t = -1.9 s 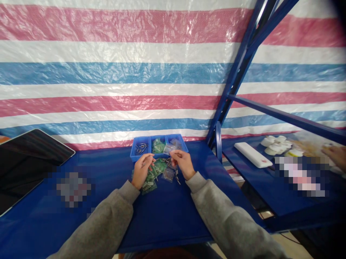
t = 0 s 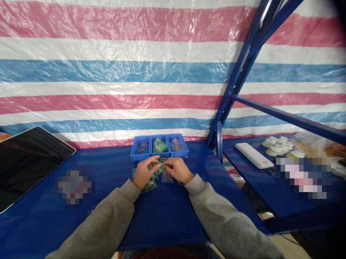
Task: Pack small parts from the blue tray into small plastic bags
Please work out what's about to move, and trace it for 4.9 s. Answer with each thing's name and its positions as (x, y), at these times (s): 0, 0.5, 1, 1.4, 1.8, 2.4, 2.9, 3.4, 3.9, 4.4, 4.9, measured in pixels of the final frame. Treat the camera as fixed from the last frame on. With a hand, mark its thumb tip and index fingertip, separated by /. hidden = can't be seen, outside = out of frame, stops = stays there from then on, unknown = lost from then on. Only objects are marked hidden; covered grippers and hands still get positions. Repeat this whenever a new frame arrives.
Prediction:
left hand: (160, 165)/(161, 161) (159, 164)/(159, 165) (159, 164)/(161, 166) (157, 162)/(153, 173) (158, 163)/(158, 169) (157, 163)/(158, 165) (158, 164)/(158, 165) (160, 168)/(159, 163) (158, 165)/(156, 170) (157, 165)/(158, 167) (156, 164)/(158, 165)
right hand: (164, 166)/(163, 168) (166, 158)/(166, 168) (164, 160)/(164, 168) (162, 165)/(161, 167) (164, 162)/(163, 166) (162, 164)/(161, 169) (168, 158)/(166, 165) (164, 162)/(163, 166) (164, 163)/(164, 165) (164, 163)/(169, 171) (163, 162)/(163, 167)

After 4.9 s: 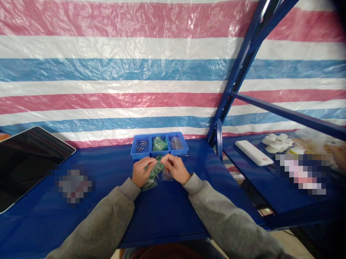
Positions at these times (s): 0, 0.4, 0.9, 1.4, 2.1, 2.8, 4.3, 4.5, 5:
small dark metal pin: (158, 160) (145, 144) hidden hidden hidden hidden hidden hidden hidden
small green plastic bag: hidden hidden hidden hidden hidden hidden (152, 174) (150, 172) (148, 154)
left hand: (155, 163)/(158, 164) (145, 148)/(146, 143) (154, 185)/(153, 162) (155, 183)/(153, 163) (158, 182)/(156, 162) (157, 176)/(154, 161) (156, 179)/(156, 171) (155, 176)/(154, 171) (150, 155)/(148, 151)
right hand: (163, 161)/(162, 166) (167, 156)/(164, 155) (174, 174)/(180, 158) (177, 166)/(185, 156) (165, 177)/(170, 161) (163, 174)/(171, 158) (173, 174)/(175, 177) (185, 167)/(185, 163) (182, 163)/(180, 164)

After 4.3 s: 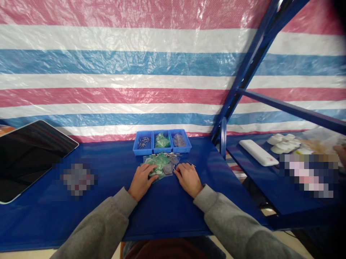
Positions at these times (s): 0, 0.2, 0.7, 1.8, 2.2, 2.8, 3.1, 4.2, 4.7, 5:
small green plastic bag: (154, 170) (152, 169) (151, 150) (160, 154) stops
left hand: (158, 176)/(158, 167) (157, 172)/(156, 168) (153, 152)/(151, 148) (160, 156)/(159, 155) (161, 157)/(160, 156) (159, 156)/(159, 155) (162, 160)/(162, 159) (161, 157)/(161, 159) stops
right hand: (175, 171)/(178, 174) (187, 164)/(187, 161) (184, 160)/(183, 161) (164, 159)/(166, 159) (163, 161)/(166, 164) (163, 160)/(163, 162) stops

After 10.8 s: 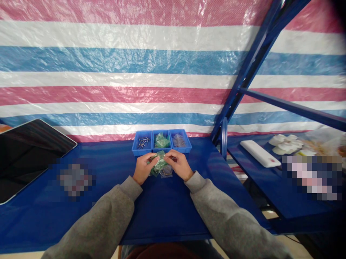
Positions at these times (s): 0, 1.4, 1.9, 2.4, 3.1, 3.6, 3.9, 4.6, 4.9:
left hand: (159, 159)/(159, 158) (159, 159)/(160, 156) (160, 159)/(161, 159) (164, 164)/(163, 162) (164, 163)/(162, 161) (164, 163)/(163, 158) (162, 162)/(161, 156) stops

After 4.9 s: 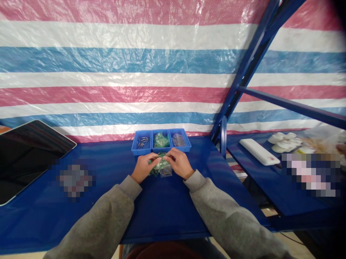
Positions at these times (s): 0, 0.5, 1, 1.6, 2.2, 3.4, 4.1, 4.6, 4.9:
left hand: (161, 160)/(161, 160) (159, 159)/(157, 159) (156, 155)/(159, 154) (158, 157)/(159, 157) (162, 160)/(162, 159) (161, 160)/(161, 161) (161, 161)/(161, 159) stops

